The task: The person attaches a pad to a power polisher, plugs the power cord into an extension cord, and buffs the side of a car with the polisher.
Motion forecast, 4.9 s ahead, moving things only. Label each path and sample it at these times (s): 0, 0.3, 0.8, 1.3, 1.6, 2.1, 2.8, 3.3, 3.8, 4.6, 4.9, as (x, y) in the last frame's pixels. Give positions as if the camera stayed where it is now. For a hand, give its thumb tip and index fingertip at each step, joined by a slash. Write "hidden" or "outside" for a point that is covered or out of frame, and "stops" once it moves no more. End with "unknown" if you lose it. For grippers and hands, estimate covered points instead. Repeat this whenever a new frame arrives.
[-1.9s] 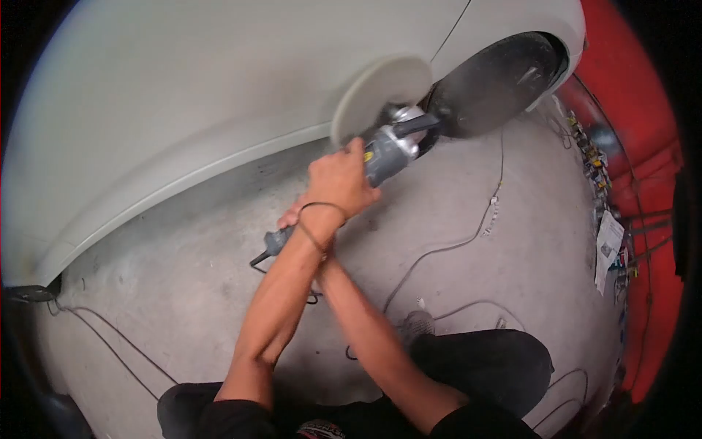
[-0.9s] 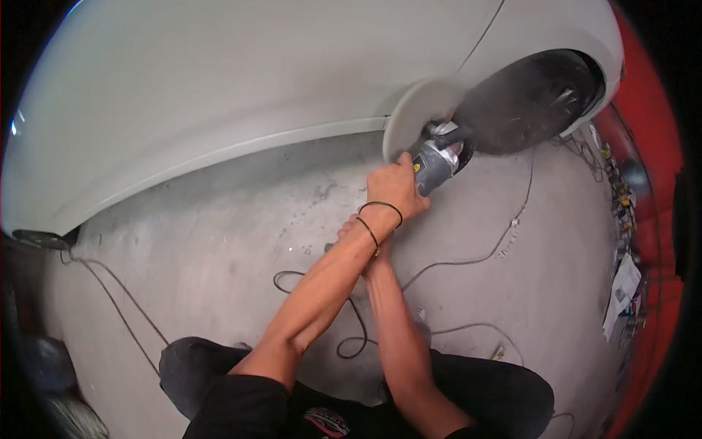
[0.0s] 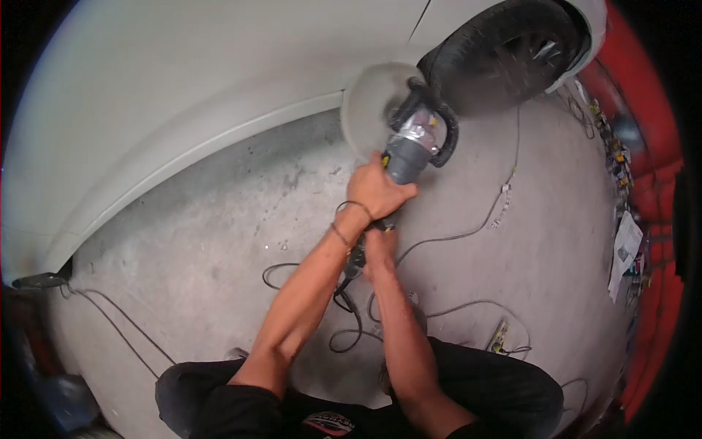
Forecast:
gray power polisher with round buffing pad: (409, 148) (406, 154) (259, 206) (316, 162) (364, 161) (198, 219) (321, 182) (215, 215) (201, 227) (251, 200) (372, 160)
left hand: (412, 186)/(378, 160) (403, 193)/(374, 166) (260, 251)/(232, 228) (298, 223)/(266, 186) (386, 203)/(360, 183) (229, 215)/(225, 216) (355, 197)/(351, 193) (234, 214)/(252, 202) (219, 226)/(239, 205) (272, 209)/(278, 202) (405, 185)/(395, 179)
right hand: (364, 222)/(362, 219) (361, 216)/(349, 211) (236, 277)/(225, 275) (289, 243)/(289, 239) (369, 241)/(378, 237) (263, 261)/(271, 243) (377, 242)/(387, 225) (295, 238)/(295, 218) (281, 232)/(282, 214) (316, 242)/(323, 224) (399, 228)/(409, 214)

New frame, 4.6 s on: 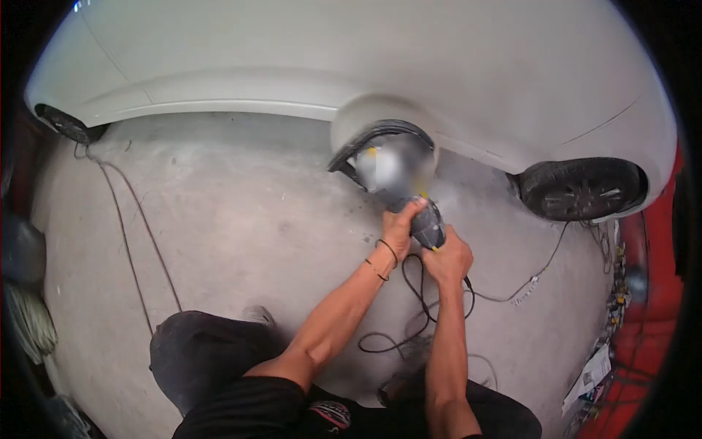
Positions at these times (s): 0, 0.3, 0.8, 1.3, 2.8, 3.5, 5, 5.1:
gray power polisher with round buffing pad: (395, 181) (486, 207) (425, 195) (323, 167) (352, 137) (494, 185) (533, 182) (544, 182)
left hand: (421, 201)/(419, 197) (507, 237)/(496, 229) (448, 223)/(427, 212) (358, 185)/(349, 184) (385, 175)/(368, 152) (468, 368)/(463, 352) (533, 421)/(519, 430) (542, 401)/(530, 409)
right hand: (427, 246)/(441, 234) (475, 267)/(486, 260) (419, 256)/(425, 251) (358, 235)/(367, 224) (344, 198)/(356, 182) (439, 214)/(441, 215) (466, 195)/(471, 194) (482, 194)/(483, 193)

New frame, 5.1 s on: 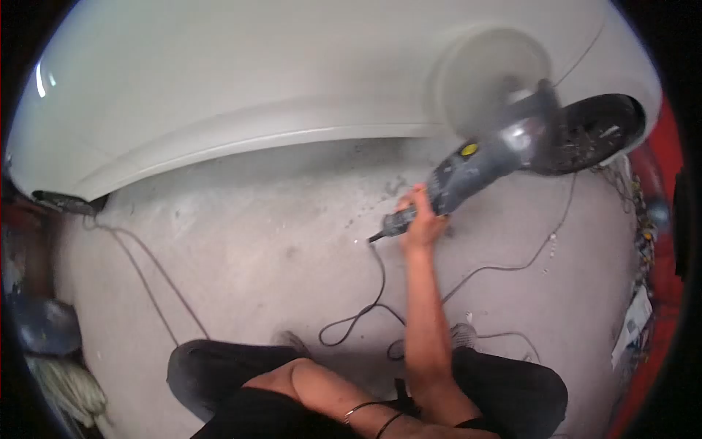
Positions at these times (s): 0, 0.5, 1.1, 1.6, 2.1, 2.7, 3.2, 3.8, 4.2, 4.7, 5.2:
gray power polisher with round buffing pad: (496, 151) (458, 130) (367, 86) (568, 67) outside (160, 11) (549, 87) (289, 118) (207, 171) (439, 159) (433, 177)
left hand: outside (445, 219)/(421, 176) (447, 149)/(409, 123) (567, 115)/(542, 43) (559, 31)/outside outside/(198, 7) (525, 134)/(501, 78) (300, 157)/(276, 127) (235, 179)/(233, 171) (425, 198)/(401, 156) (420, 212)/(401, 178)
right hand: (415, 192)/(418, 189) (393, 194)/(396, 188) (404, 159)/(414, 154) (437, 100)/(461, 95) (410, 62)/(425, 57) (238, 98)/(258, 66) (451, 134)/(437, 127) (278, 187)/(294, 164) (261, 219)/(267, 201) (364, 207)/(359, 197) (377, 221)/(359, 218)

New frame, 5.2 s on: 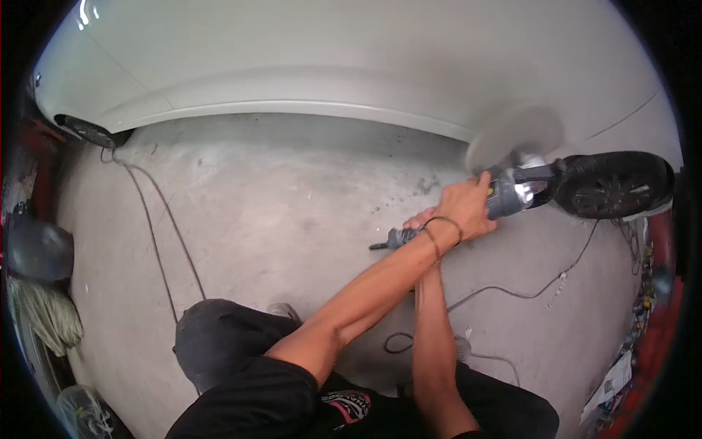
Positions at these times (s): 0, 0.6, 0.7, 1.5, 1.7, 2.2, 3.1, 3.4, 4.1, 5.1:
gray power polisher with round buffing pad: (508, 193) (249, 144) (261, 145) (532, 215) (569, 222) (443, 171) (543, 176) (541, 152) (236, 69) (662, 131)
left hand: (491, 221)/(482, 186) (276, 144)/(298, 141) (284, 144)/(310, 140) (544, 241)/(527, 217) (562, 249)/(549, 214) (465, 206)/(442, 177) (520, 210)/(515, 163) (527, 191)/(513, 142) (266, 79)/(277, 77) (648, 172)/(628, 104)
right hand: (446, 218)/(431, 211) (326, 187)/(336, 175) (342, 188)/(351, 176) (505, 262)/(514, 259) (513, 252)/(516, 252) (421, 225)/(432, 212) (435, 187)/(442, 180) (434, 175)/(446, 162) (324, 145)/(342, 125) (573, 132)/(575, 128)

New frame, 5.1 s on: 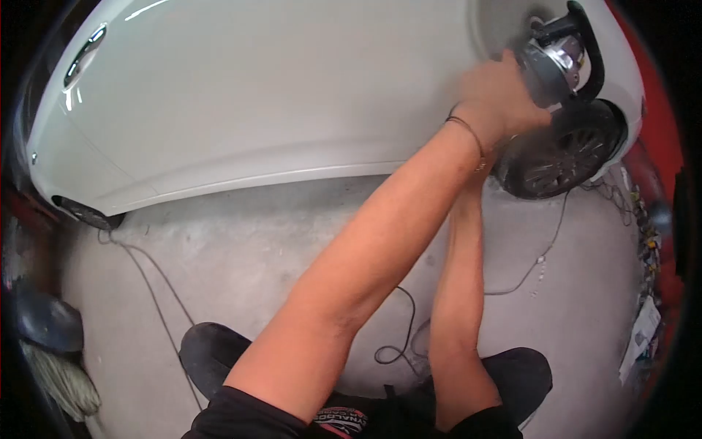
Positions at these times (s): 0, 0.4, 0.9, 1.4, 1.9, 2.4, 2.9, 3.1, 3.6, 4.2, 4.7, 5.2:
gray power polisher with round buffing pad: (545, 68) (393, 48) (206, 138) (461, 120) (408, 177) (471, 175) (473, 13) outside (611, 36) outside (144, 30) (437, 9)
left hand: (539, 118)/(499, 70) (422, 88)/(388, 60) (247, 141)/(244, 130) (464, 162)/(433, 117) (424, 208)/(396, 173) (471, 205)/(459, 161) (524, 76)/(489, 57) (509, 27)/(477, 36) (618, 72)/(593, 65) unknown
right hand: (453, 127)/(460, 122) (356, 133)/(370, 121) (271, 189)/(284, 170) (378, 167)/(388, 154) (355, 215)/(364, 202) (387, 198)/(386, 189) (451, 132)/(455, 127) (490, 142)/(496, 132) (596, 116)/(585, 134) (252, 29)/(312, 34) (215, 146)/(252, 121) (389, 126)/(397, 121)

